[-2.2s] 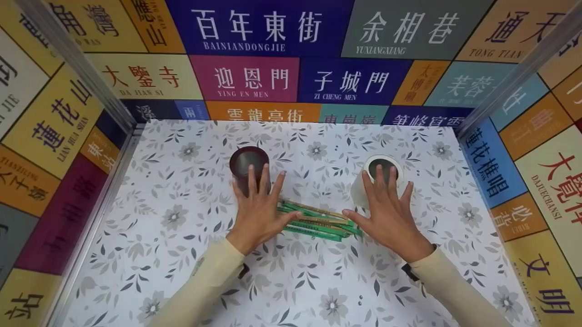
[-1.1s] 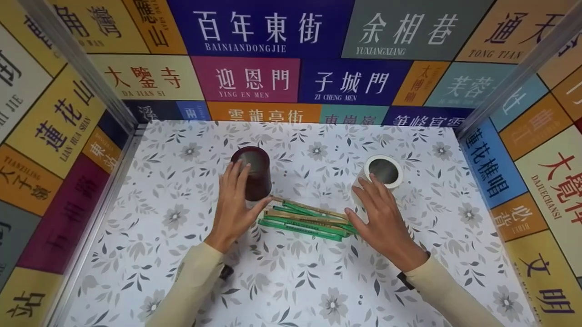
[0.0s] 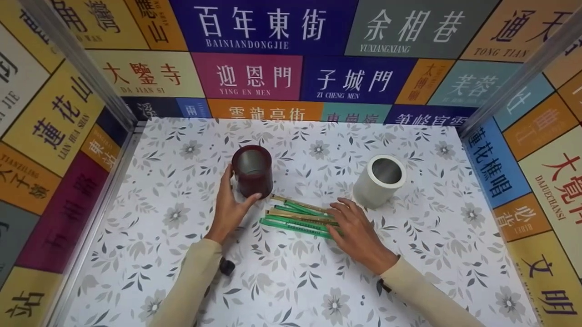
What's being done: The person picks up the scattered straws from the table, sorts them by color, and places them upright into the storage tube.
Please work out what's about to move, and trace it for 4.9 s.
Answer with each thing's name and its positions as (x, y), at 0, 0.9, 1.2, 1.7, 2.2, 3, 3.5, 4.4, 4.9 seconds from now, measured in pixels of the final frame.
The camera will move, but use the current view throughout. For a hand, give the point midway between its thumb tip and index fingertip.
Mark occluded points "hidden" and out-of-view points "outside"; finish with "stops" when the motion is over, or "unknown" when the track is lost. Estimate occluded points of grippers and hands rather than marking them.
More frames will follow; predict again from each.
gold paper-wrapped straw: (306, 217) (306, 217) (304, 213) (305, 212) (313, 192) (309, 153) (306, 126) (274, 147) (264, 167)
right hand: (332, 213) (320, 217) (320, 216) (323, 213) (328, 201) (312, 164) (300, 140) (272, 156) (282, 158)

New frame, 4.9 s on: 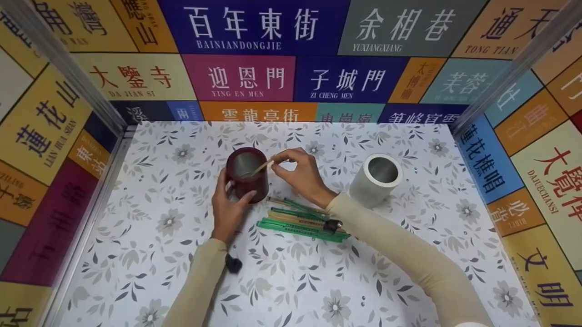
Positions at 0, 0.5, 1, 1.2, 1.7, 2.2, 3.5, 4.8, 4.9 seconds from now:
gold paper-wrapped straw: (303, 208) (303, 208) (303, 208) (303, 208) (304, 208) (303, 208) (307, 183) (303, 125) (300, 123)
right hand: (278, 160) (298, 176) (320, 201) (324, 205) (323, 207) (318, 207) (324, 184) (301, 135) (296, 132)

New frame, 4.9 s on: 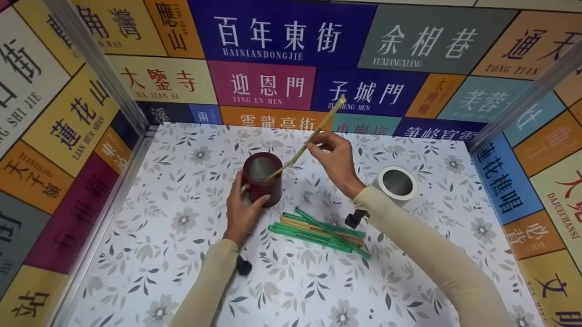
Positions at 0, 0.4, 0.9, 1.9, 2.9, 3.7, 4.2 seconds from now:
gold paper-wrapped straw: (317, 132) (295, 132) (278, 157) (277, 166) stops
right hand: (314, 140) (291, 141) (283, 151) (321, 184) (337, 226) (332, 228) (333, 229)

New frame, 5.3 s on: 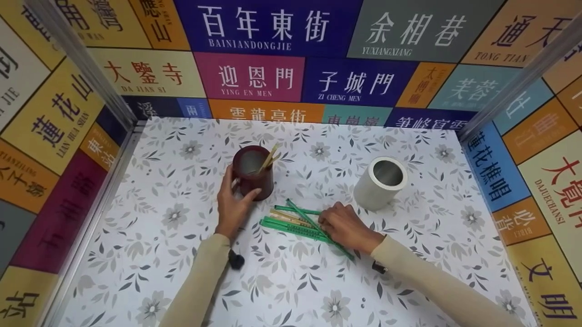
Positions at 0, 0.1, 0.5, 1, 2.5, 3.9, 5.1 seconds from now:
gold paper-wrapped straw: (306, 220) (306, 220) (308, 209) (316, 180) (305, 126) (270, 161) (270, 161)
right hand: (325, 221) (326, 220) (328, 212) (328, 191) (295, 134) (290, 159) (319, 216)

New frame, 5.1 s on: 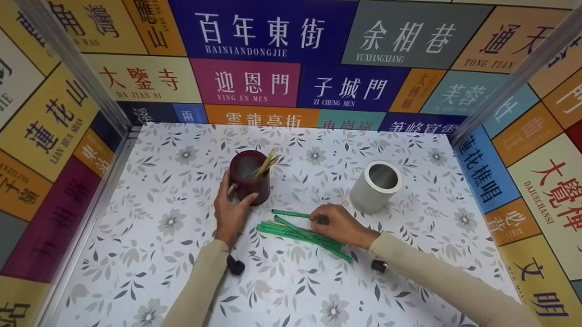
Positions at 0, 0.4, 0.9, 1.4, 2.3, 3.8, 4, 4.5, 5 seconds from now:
gold paper-wrapped straw: (309, 232) (309, 232) (310, 231) (307, 230) (310, 208) (303, 138) (294, 132) (279, 141) (266, 161)
right hand: (316, 219) (318, 226) (319, 226) (318, 226) (323, 209) (302, 143) (296, 135) (277, 141) (286, 144)

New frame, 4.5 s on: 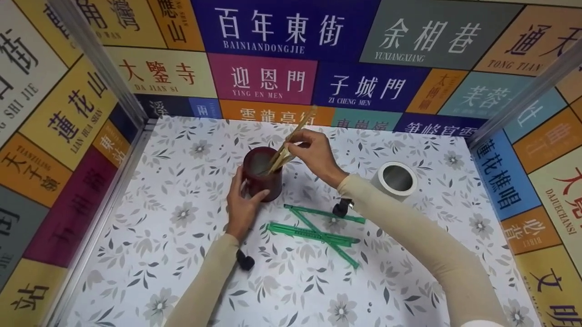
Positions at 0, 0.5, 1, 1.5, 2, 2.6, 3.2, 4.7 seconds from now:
gold paper-wrapped straw: (293, 139) (279, 158) stops
left hand: (262, 172) (261, 172) (261, 172) (260, 173) (260, 173) (261, 173) (256, 177) (329, 229)
right hand: (292, 139) (300, 142) (335, 145) (376, 151) (412, 161) (411, 184) (402, 187) (406, 199)

